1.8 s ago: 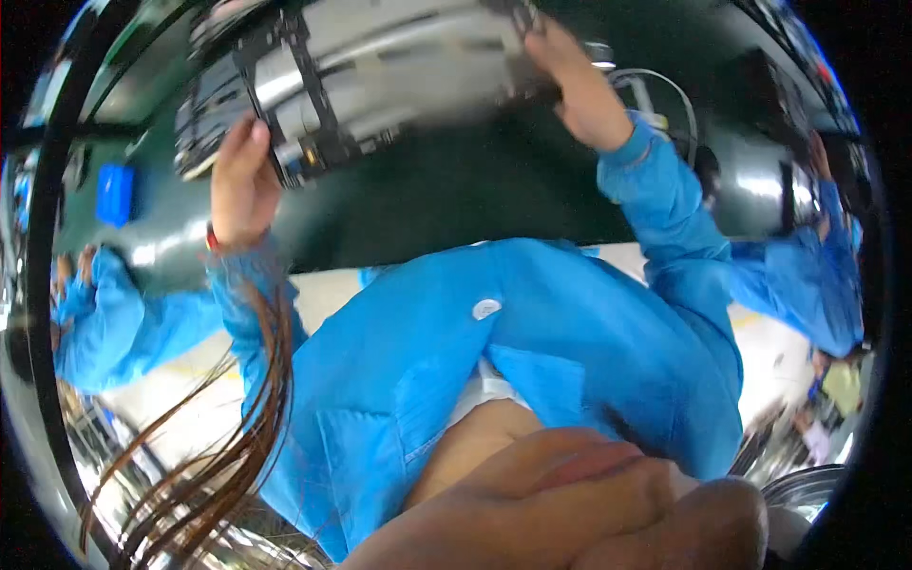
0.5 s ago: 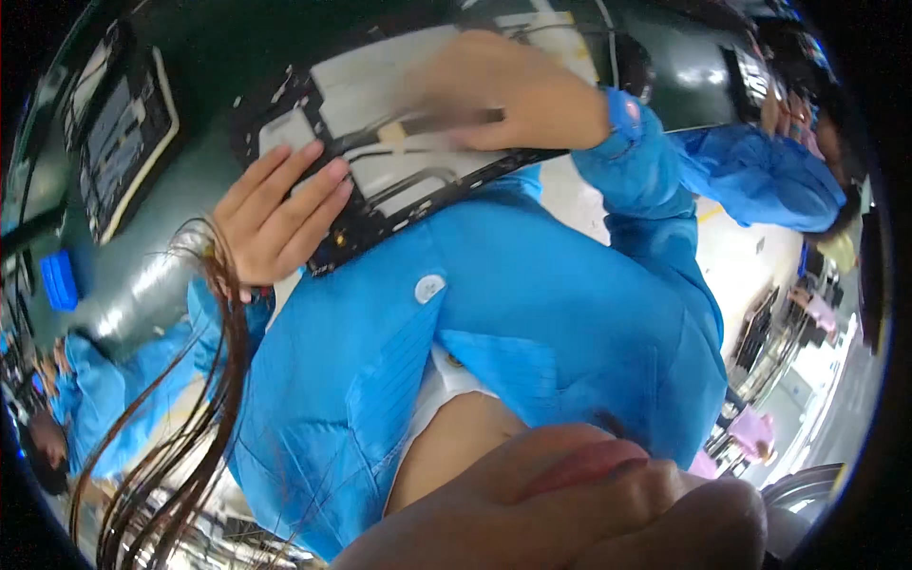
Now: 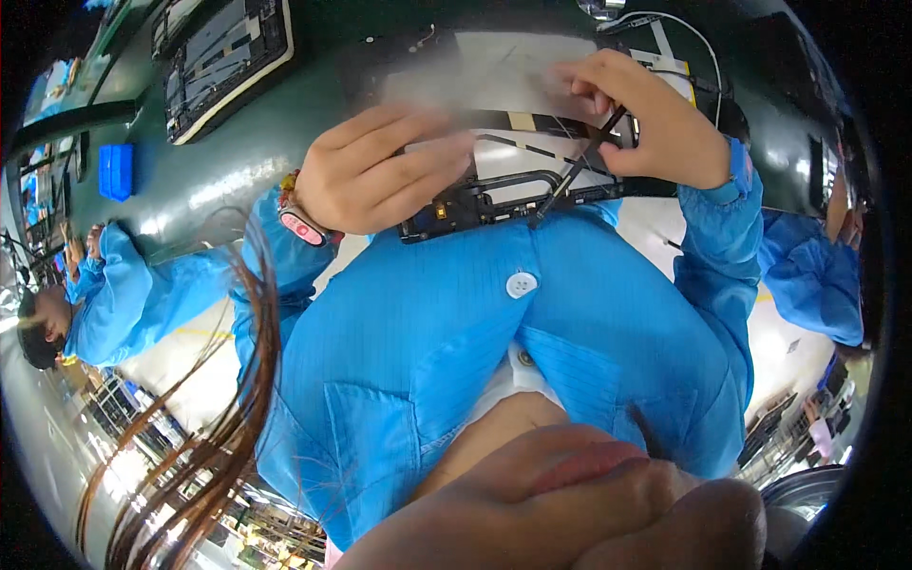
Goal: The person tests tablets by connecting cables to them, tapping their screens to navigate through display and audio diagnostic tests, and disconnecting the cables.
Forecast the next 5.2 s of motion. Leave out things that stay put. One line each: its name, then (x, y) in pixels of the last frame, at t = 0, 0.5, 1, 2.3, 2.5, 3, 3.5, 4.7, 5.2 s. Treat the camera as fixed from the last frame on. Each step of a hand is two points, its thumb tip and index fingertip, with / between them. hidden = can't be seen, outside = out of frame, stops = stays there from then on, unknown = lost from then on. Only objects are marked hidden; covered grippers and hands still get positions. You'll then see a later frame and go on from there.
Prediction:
tablet display assembly: (506, 125) (507, 83) (494, 88) (488, 79) (488, 79) (488, 79) (488, 79) (495, 94) (466, 104)
short black test ribbon cable: hidden hidden hidden (639, 96) (632, 96) (625, 94) (623, 95) (619, 52) (615, 62)
left hand: (429, 167)/(452, 151) (327, 69)/(337, 37) (370, 64)/(368, 80) (639, 98)/(633, 87) (624, 95)/(615, 92) (616, 97)/(603, 92) (614, 95)/(602, 90) (578, 56)/(583, 26) (508, 64)/(503, 19)
right hand: (610, 143)/(558, 76) (699, 41)/(686, 14) (642, 44)/(639, 46) (653, 96)/(646, 89) (650, 84)/(645, 82) (644, 81)/(640, 81) (635, 83)/(634, 81) (618, 74)/(621, 55) (597, 66)/(598, 59)

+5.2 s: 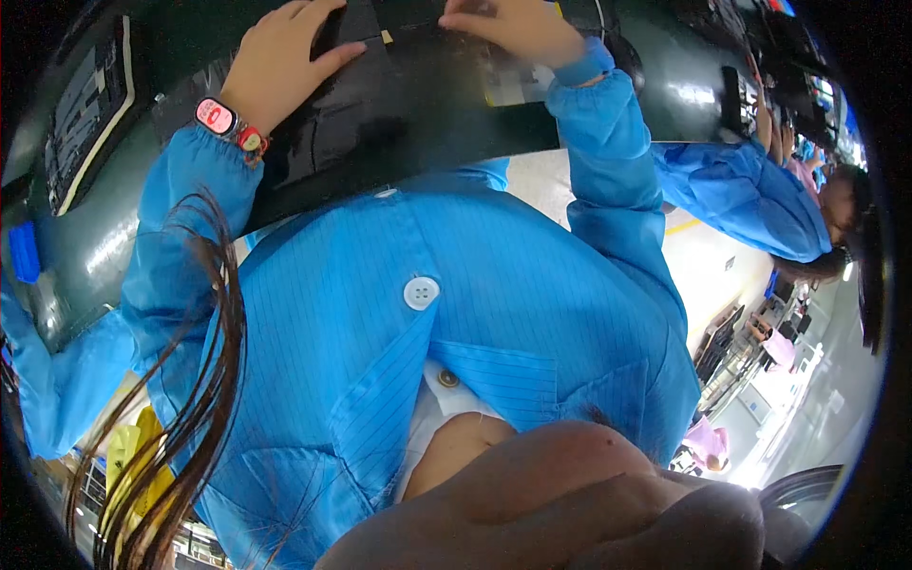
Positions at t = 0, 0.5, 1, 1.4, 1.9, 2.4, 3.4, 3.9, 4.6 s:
tablet display assembly: (325, 93) (308, 72) stops
short black test ribbon cable: (473, 16) (470, 27) hidden hidden hidden (469, 37) (472, 42) (472, 45) hidden
left hand: (350, 42)/outside (452, 35)/(438, 35) (446, 42)/(444, 40) (444, 40)/(445, 39) (447, 40)/(447, 37) (454, 40)/(448, 34) (463, 41)/(447, 37) (464, 45)/(447, 39) (467, 37)/(466, 27)
right hand: (451, 21)/(453, 14) (485, 13)/(481, 13) (500, 6)/outside (499, 8)/(493, 4) (499, 8)/(493, 3) (498, 21)/(499, 14) (503, 31)/(506, 22) (503, 33)/(505, 24) (509, 55)/(502, 42)

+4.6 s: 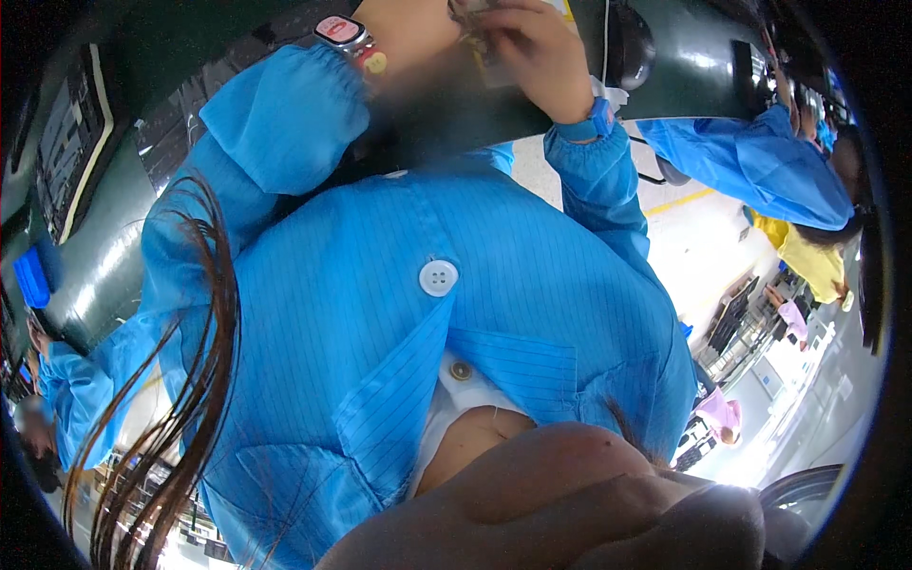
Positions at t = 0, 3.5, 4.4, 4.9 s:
tablet display assembly: (292, 57) (292, 57) (294, 76) (286, 78)

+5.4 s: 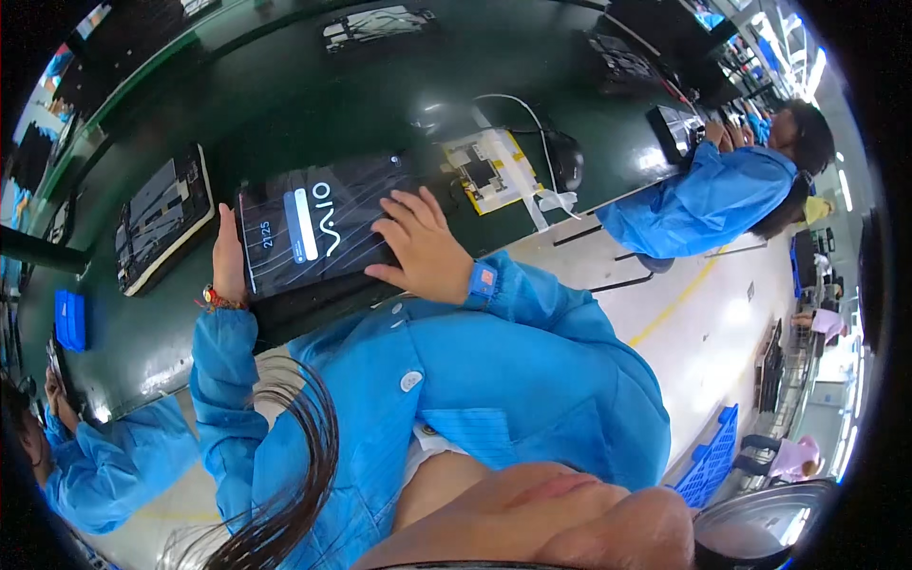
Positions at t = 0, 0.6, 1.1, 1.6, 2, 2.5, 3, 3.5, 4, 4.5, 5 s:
tablet display assembly: (325, 221) (352, 204) (342, 205) (334, 209) (347, 200) (344, 201) (341, 205) (343, 205) (335, 207) (341, 200) (341, 201)
thin clear plastic strip: hidden hidden hidden hidden (392, 180) (389, 209) (387, 235) (385, 259) (414, 181) (440, 116) (439, 122)
left hand: (225, 205)/(265, 206) (245, 188)/(279, 196) (236, 195)/(275, 190) (237, 202)/(273, 191) (278, 227)/(270, 192) (227, 205)/(268, 187) (225, 208)/(268, 192) (222, 210)/(261, 193) (273, 214)/(266, 183) (234, 203)/(278, 192) (233, 202)/(277, 193)
right hand: (374, 270)/(380, 225) (579, 419)/(623, 435) (366, 153)/(355, 138) (257, 185)/(239, 176) (325, 291)/(289, 266) (373, 255)/(338, 242) (352, 79)/(349, 96) (422, 242)/(415, 236) (319, 167)/(304, 156) (469, 91)/(456, 97) (437, 122)/(421, 108)

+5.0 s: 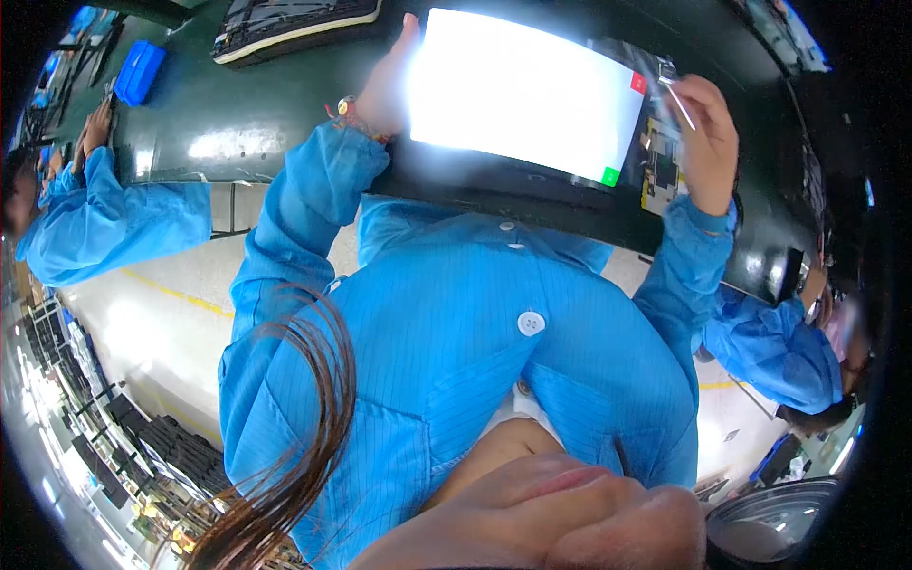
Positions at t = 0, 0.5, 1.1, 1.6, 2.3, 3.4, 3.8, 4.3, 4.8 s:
tablet display assembly: (527, 93) (524, 90) (523, 93) (524, 93) (504, 90) (487, 88) (497, 89) (510, 92) (508, 92)
left hand: (412, 19)/(461, 39) (412, 26)/(456, 33) (396, 22)/(434, 29) (396, 19)/(441, 31) (386, 15)/(432, 23) (359, 18)/(396, 16) (379, 16)/(419, 20) (387, 17)/(429, 30) (386, 17)/(429, 28)
right hand: (677, 105)/(673, 81) (560, 148)/(549, 125) (587, 195)/(592, 187) (537, 186)/(548, 184) (647, 118)/(651, 108) (631, 138)/(633, 124) (667, 141)/(674, 126) (726, 206)/(735, 195) (667, 141)/(666, 115)

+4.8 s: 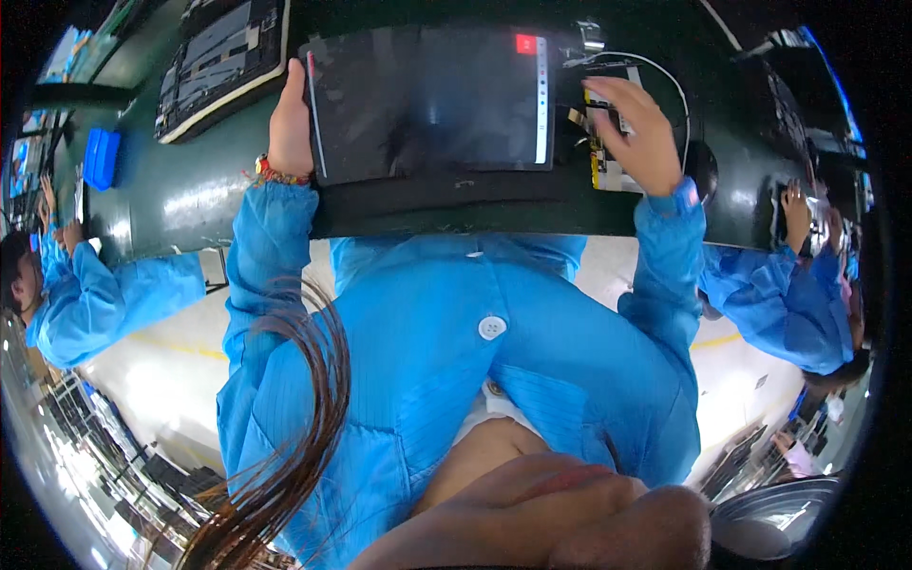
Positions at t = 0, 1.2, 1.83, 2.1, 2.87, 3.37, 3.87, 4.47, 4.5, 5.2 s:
left hand: (295, 62)/(341, 60) (280, 66)/(318, 57) (274, 66)/(313, 54) (284, 63)/(328, 52) (297, 60)/(342, 57) (300, 60)/(343, 58) (297, 63)/(337, 60) stops
right hand: (610, 111)/(603, 83) (564, 100)/(558, 91) (560, 98)/(554, 92) (559, 94)/(553, 90) (693, 158)/(703, 146) (613, 159)/(620, 134) (579, 118)/(575, 88) (563, 113)/(566, 91) (564, 112)/(566, 91) (526, 149)/(524, 135)

